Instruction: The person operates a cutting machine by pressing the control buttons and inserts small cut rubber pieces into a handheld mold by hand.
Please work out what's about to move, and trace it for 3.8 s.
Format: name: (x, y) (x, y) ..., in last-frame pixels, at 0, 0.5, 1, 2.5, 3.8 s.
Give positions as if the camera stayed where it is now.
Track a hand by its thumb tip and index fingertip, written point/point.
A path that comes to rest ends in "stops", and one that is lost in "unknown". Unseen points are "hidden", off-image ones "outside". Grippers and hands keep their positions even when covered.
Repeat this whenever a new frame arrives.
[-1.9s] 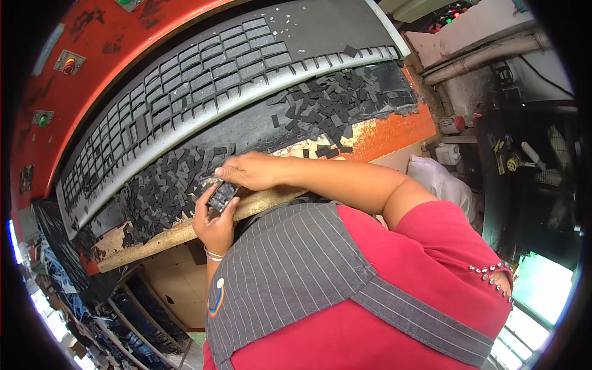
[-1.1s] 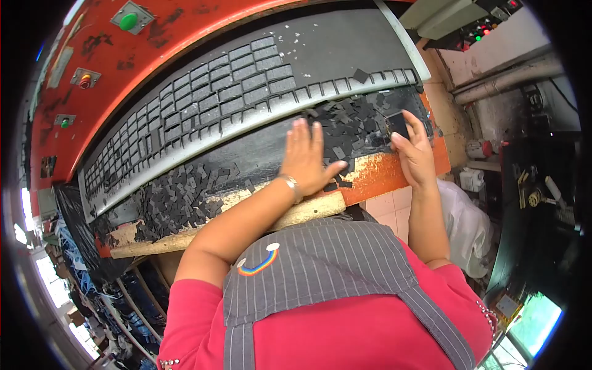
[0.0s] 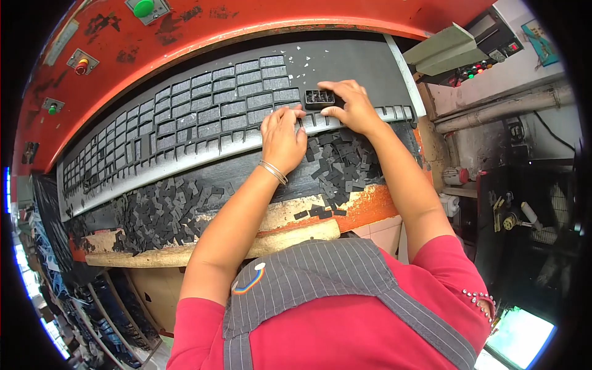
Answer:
small black rectangular cutting die: (319, 98) (318, 99) (316, 95) (316, 95) (244, 213)
left hand: (301, 130)/(301, 115) (302, 133)/(302, 117) (155, 122)/(130, 112) (250, 218)/(242, 207) (213, 230)/(194, 198)
right hand: (323, 113)/(320, 85) (323, 112)/(326, 88) (319, 106)/(339, 84) (282, 241)/(276, 220) (240, 194)/(237, 212)

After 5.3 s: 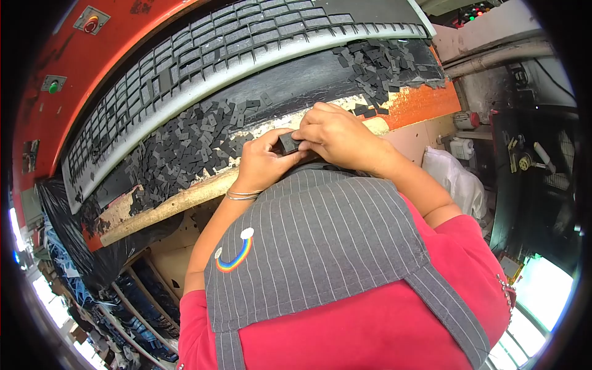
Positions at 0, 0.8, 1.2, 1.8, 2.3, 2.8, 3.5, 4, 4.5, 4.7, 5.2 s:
right hand: (303, 146)/(297, 135) (305, 149)/(307, 137) (303, 144)/(302, 137) (310, 120)/(311, 115) (302, 144)/(296, 137) (297, 145)/(303, 141) (298, 146)/(298, 142) (310, 140)/(303, 132) (310, 127)/(313, 126) (320, 110)/(320, 101) (303, 137)/(303, 137)

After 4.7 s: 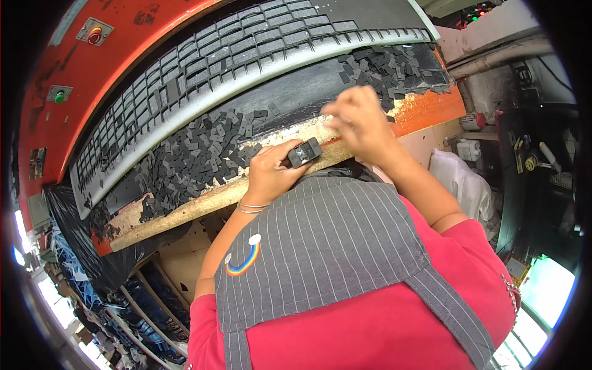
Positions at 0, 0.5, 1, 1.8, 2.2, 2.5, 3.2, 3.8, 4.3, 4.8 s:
small black rectangular cutting die: (304, 153) (298, 158) (294, 149) (229, 176) (230, 180) (233, 177) (232, 182) (231, 181) (225, 191) (226, 189)
left hand: (311, 162)/(301, 141) (305, 165)/(301, 144) (300, 161)/(287, 139) (238, 181)/(220, 172) (240, 184)/(222, 172) stops
right hand: (327, 122)/(327, 113) (310, 148)/(310, 148) (331, 94)/(335, 88) (210, 143)/(206, 136) (239, 169)/(232, 164) (243, 170)/(242, 164) (247, 175)/(240, 172) (237, 154)/(239, 148) (230, 188)/(227, 186) (228, 188)/(224, 181)

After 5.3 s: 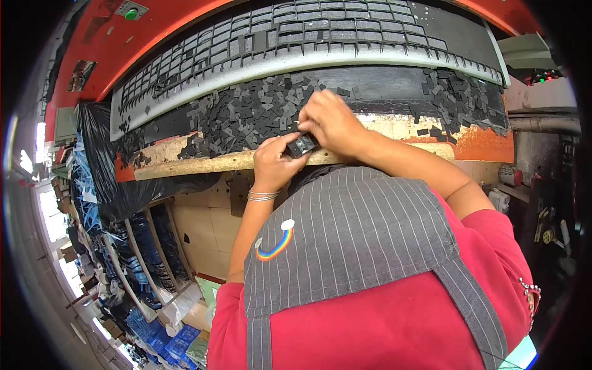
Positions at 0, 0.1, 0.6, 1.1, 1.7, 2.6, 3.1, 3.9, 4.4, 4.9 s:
small black rectangular cutting die: (302, 145) (299, 148) (292, 152) (291, 151) (302, 143) (305, 142) (367, 104) (438, 26) (439, 25) hidden
left hand: (305, 152)/(297, 137) (305, 153)/(297, 137) (306, 153)/(297, 142) (306, 152)/(297, 135) (307, 151)/(296, 134) (308, 152)/(300, 131) (371, 136)/(350, 89) (361, 123)/(354, 91) (367, 124)/(363, 100) (133, 53)/(102, 82)
right hand: (302, 127)/(304, 122) (300, 134)/(298, 126) (295, 150)/(297, 145) (300, 152)/(296, 146) (306, 115)/(307, 110) (317, 119)/(320, 116) (375, 95)/(373, 97) (440, 34)/(442, 18) (441, 37)/(443, 18) outside

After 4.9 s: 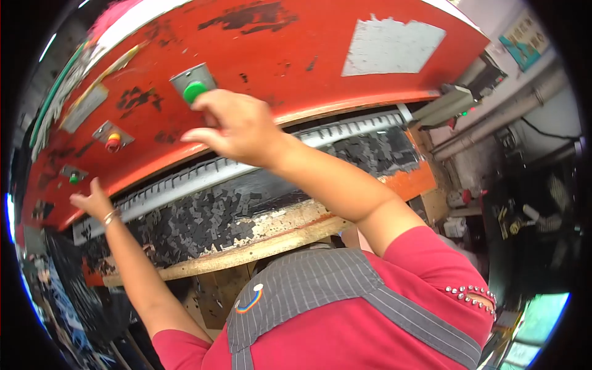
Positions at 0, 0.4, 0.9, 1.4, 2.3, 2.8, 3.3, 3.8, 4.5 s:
small black rectangular cutting die: hidden hidden hidden (319, 126) (276, 246) (272, 251) (278, 248) (246, 255) (243, 258)
left hand: (93, 176)/(72, 194) (113, 212)/(100, 201) (280, 245)/(277, 240) (278, 243)/(274, 236) (284, 256)/(270, 240) (282, 258)/(271, 243) (282, 259)/(270, 241) (255, 264)/(238, 249) (251, 265)/(235, 253)
right hand: (188, 139)/(197, 108) (232, 183)/(237, 168) (299, 239)/(297, 230) (322, 128)/(322, 111) (278, 238)/(277, 223) (279, 256)/(277, 250) (310, 208)/(313, 189) (242, 226)/(241, 217) (253, 256)/(250, 251)

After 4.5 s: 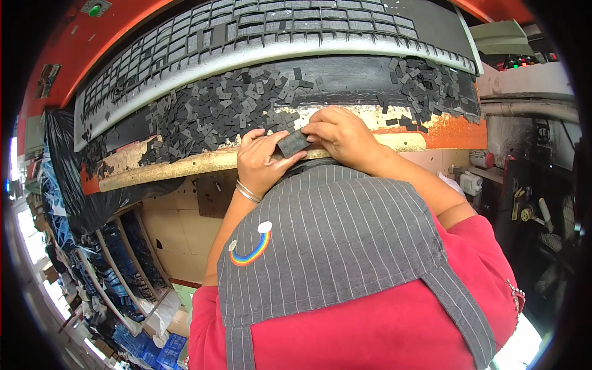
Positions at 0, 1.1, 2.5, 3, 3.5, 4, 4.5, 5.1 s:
small black rectangular cutting die: (293, 143) (294, 142) (288, 143) (289, 143) (336, 136) (328, 140) (330, 138) (324, 142)
left hand: (303, 153)/(284, 135) (303, 151)/(285, 134) (302, 150)/(286, 133) (301, 151)/(285, 131) (341, 148)/(331, 127) (335, 150)/(327, 129) (336, 149)/(328, 126) (333, 151)/(325, 131)
right hand: (312, 141)/(309, 133) (313, 106)/(315, 100) (306, 157)/(303, 143) (301, 142)/(297, 133) (375, 121)/(374, 108) (346, 144)/(345, 136) (348, 136)/(352, 131) (342, 141)/(343, 136)

